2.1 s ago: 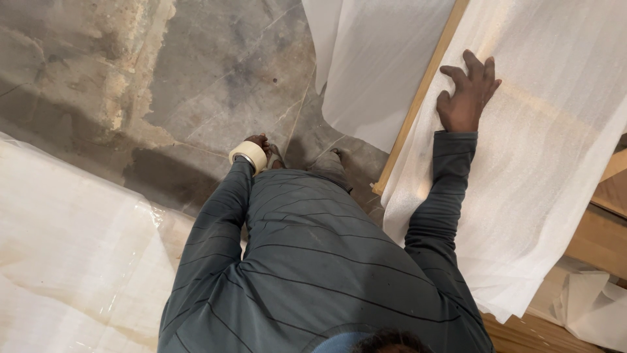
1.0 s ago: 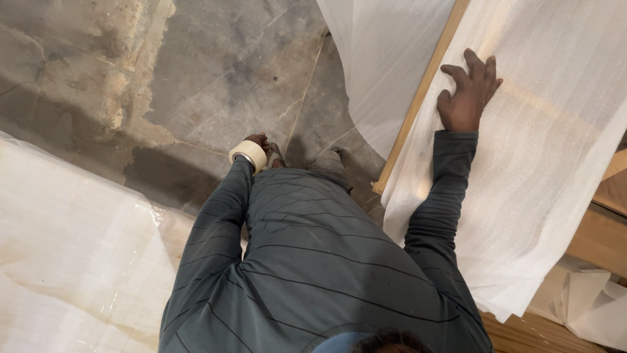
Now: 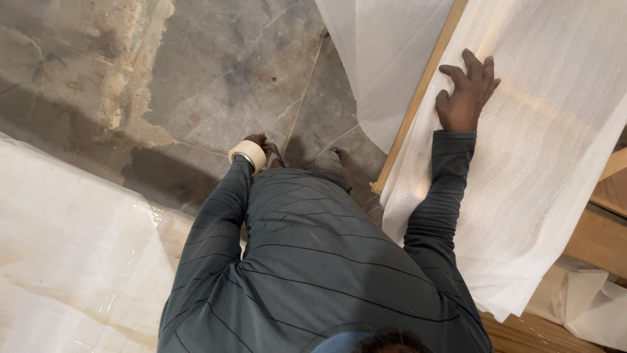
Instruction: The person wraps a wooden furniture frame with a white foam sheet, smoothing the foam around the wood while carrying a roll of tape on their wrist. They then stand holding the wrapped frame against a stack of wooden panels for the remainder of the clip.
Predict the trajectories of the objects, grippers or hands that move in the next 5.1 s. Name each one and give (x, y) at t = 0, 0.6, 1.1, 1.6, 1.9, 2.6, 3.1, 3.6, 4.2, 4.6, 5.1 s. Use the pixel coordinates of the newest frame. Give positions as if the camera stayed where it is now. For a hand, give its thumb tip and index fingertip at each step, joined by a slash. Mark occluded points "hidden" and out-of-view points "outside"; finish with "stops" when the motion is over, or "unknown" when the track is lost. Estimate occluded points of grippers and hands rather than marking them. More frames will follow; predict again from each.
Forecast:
left hand: (264, 134)/(268, 137) (264, 133)/(268, 138) (266, 136)/(270, 144) (268, 139)/(270, 145) (268, 148)/(267, 146) (263, 133)/(269, 141) (263, 135)/(268, 139) (268, 138)/(273, 144) (264, 135)/(268, 139) (265, 147)/(266, 144) (267, 147)/(269, 143)

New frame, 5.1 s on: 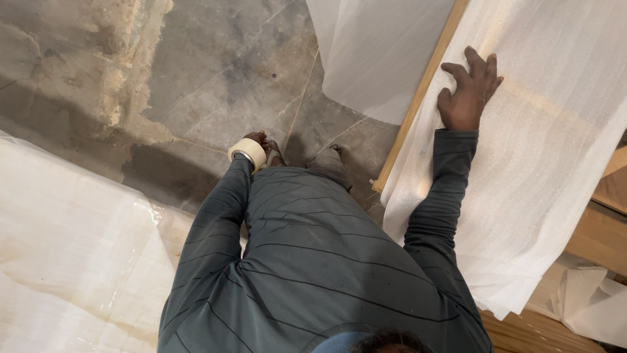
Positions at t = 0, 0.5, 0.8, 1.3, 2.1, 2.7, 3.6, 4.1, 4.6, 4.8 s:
left hand: (266, 144)/(268, 140) (263, 131)/(268, 136) (263, 130)/(266, 132) (264, 131)/(268, 136) (266, 133)/(268, 142) (266, 136)/(270, 141) (268, 132)/(272, 141) (261, 128)/(268, 133) (270, 133)/(273, 141) (270, 143)/(269, 144)

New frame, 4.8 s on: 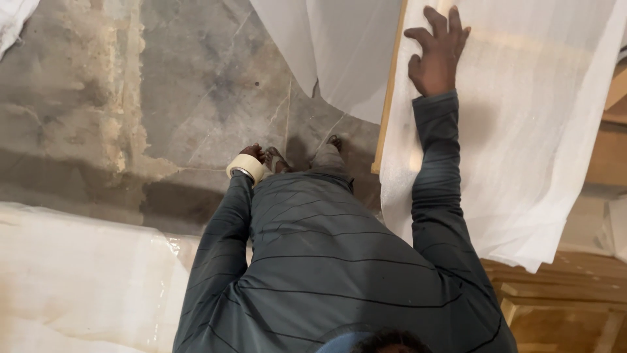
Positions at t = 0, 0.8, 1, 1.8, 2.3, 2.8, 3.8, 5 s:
roll of clear tape: (245, 167) (246, 163) (241, 166) (169, 173) (255, 203) (258, 206) (239, 212) (228, 243)
left hand: (263, 151)/(262, 152) (264, 135)/(262, 144) (256, 141)/(264, 146) (50, 138)/(50, 61) (268, 153)/(277, 144) (287, 174)/(281, 165) (259, 180)/(248, 171) (242, 216)/(239, 214)
right hand: (423, 58)/(409, 39) (428, 59)/(419, 34) (425, 57)/(414, 38) (405, 53)/(392, 32) (396, 46)/(383, 27) (396, 48)/(386, 30) (413, 63)/(405, 42) (488, 89)/(494, 56)

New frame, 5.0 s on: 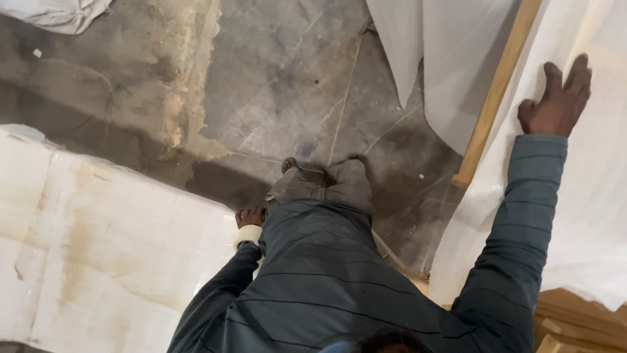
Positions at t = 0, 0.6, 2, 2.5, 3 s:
right hand: (540, 111)/(550, 76) (546, 88)/(545, 61) (538, 81)/(539, 58) (542, 81)/(541, 58) (545, 83)/(540, 61)

